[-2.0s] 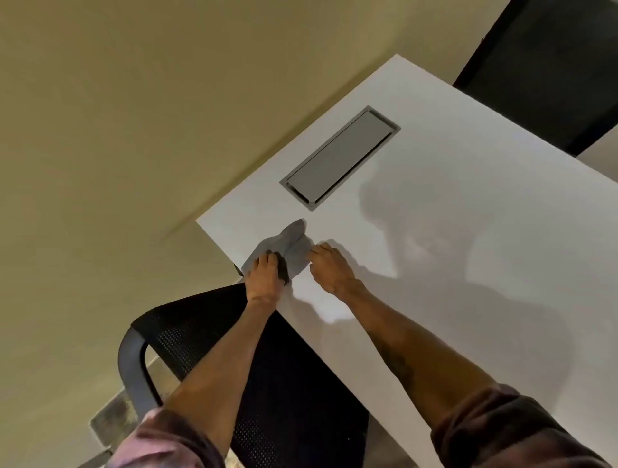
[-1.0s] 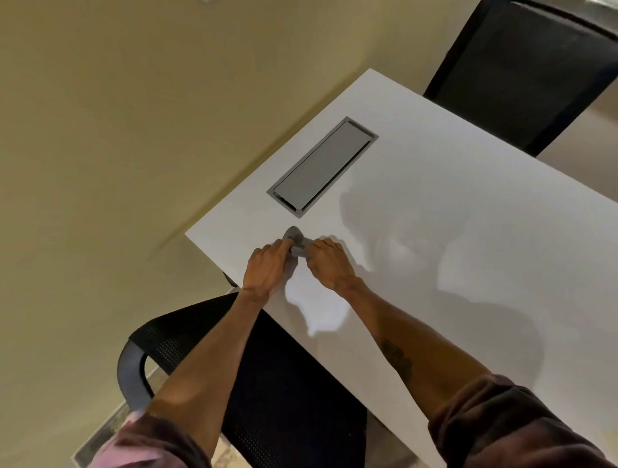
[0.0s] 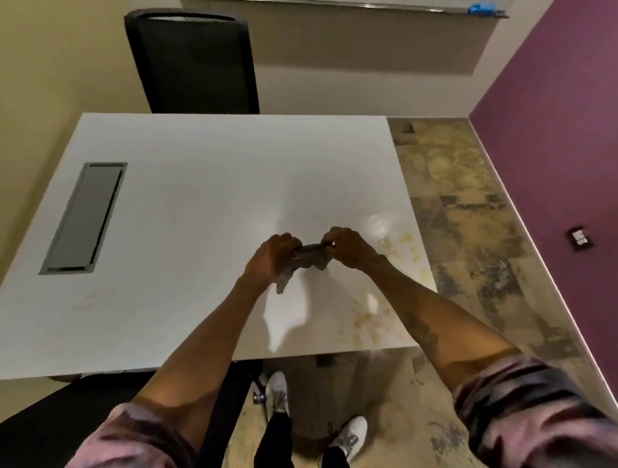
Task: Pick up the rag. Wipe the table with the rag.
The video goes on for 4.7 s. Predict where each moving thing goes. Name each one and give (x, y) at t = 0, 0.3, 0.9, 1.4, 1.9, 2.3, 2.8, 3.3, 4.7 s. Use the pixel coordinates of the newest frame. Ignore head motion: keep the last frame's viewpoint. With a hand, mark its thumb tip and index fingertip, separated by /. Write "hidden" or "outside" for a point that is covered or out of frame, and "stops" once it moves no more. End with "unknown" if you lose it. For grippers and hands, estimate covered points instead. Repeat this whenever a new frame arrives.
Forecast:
gray rag: (307, 258) (352, 280) (421, 315) (423, 326) (420, 323) (420, 326) (411, 298) (409, 321) (417, 321)
left hand: (298, 260)/(297, 251) (319, 313)/(337, 292) (422, 347)/(428, 337) (396, 318)/(397, 310) (346, 270)/(347, 257) (337, 268)/(339, 254) (334, 264)/(334, 248) (322, 270)/(324, 254) (321, 269)/(319, 255)
right hand: (329, 246)/(326, 245) (374, 271)/(370, 271) (454, 324)/(447, 317) (443, 326)/(436, 319) (408, 307)/(436, 308) (421, 309)/(441, 307) (405, 280)/(414, 268) (406, 306)/(409, 293) (426, 304)/(447, 309)

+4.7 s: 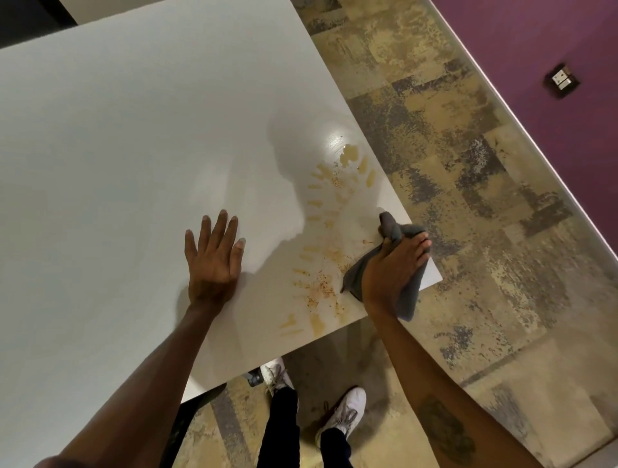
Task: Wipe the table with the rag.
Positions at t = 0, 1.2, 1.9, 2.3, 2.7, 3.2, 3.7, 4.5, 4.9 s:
gray rag: (388, 265) (345, 164) (351, 244) (348, 280) (333, 259) (317, 199) (309, 227) (296, 323) (285, 358)
left hand: (235, 243)/(228, 223) (235, 241)/(233, 218) (234, 242)/(231, 220) (233, 242)/(229, 221) (233, 242)/(230, 221) (234, 243)/(230, 219) (233, 242)/(231, 219) (225, 255)/(223, 231) (230, 270)/(229, 246)
right hand: (394, 239)/(425, 236) (332, 138)/(338, 122) (325, 233)/(319, 211) (331, 259)/(339, 238) (338, 232)/(362, 228) (307, 172)/(323, 159) (280, 216)/(277, 198) (263, 315)/(255, 297) (254, 367)/(246, 345)

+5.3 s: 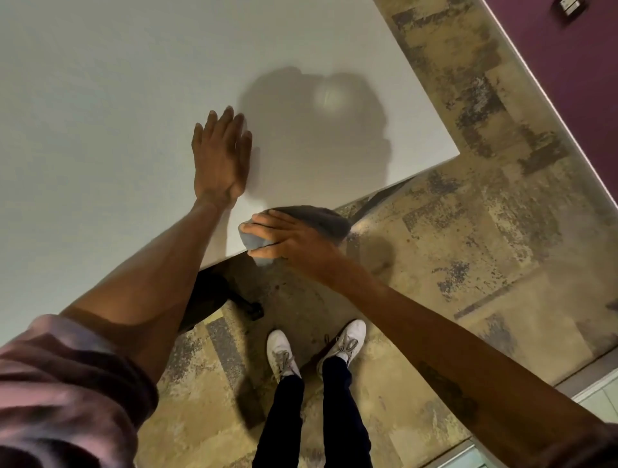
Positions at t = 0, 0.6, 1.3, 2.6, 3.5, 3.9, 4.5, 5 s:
gray rag: (297, 230) (395, 195) (322, 224) (475, 150) (410, 125) (390, 82) (350, 31) (333, 94)
right hand: (266, 256)/(255, 254) (368, 213)/(358, 207) (291, 243)/(276, 230) (495, 137)/(491, 123) (446, 88)/(441, 101) (422, 38)/(420, 45) outside (314, 67)/(298, 61)

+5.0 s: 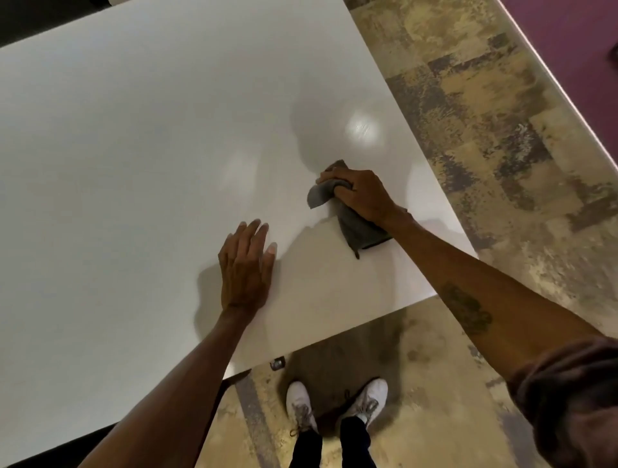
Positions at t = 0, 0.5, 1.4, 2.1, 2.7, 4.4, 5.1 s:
gray rag: (355, 212) (331, 291) (431, 256) (349, 304) (422, 239) (378, 146) (316, 222)
left hand: (269, 246)/(261, 228) (257, 246)/(258, 228) (259, 249)/(260, 233) (261, 249)/(260, 232) (262, 248)/(262, 231) (260, 246)/(259, 224) (255, 245)/(254, 222)
right hand: (338, 189)/(323, 181) (305, 272)/(290, 265) (449, 231)/(447, 213) (363, 273)/(360, 248) (458, 224)/(449, 213) (398, 113)/(392, 115) (307, 193)/(295, 198)

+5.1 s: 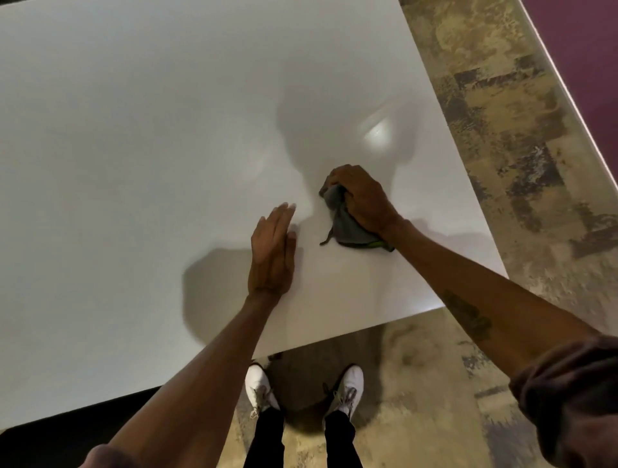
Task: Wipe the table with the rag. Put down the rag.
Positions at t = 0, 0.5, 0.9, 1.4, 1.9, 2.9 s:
gray rag: (351, 217) (306, 315) (296, 343) (262, 333) (70, 344) outside
left hand: (290, 232)/(289, 210) (272, 235)/(275, 217) (241, 288)/(249, 270) (191, 328)/(203, 315) (27, 366)/(49, 340) outside
right hand: (346, 188)/(334, 191) (289, 286)/(278, 286) (292, 312)/(272, 302) (257, 308)/(259, 296) (61, 305)/(71, 294) outside

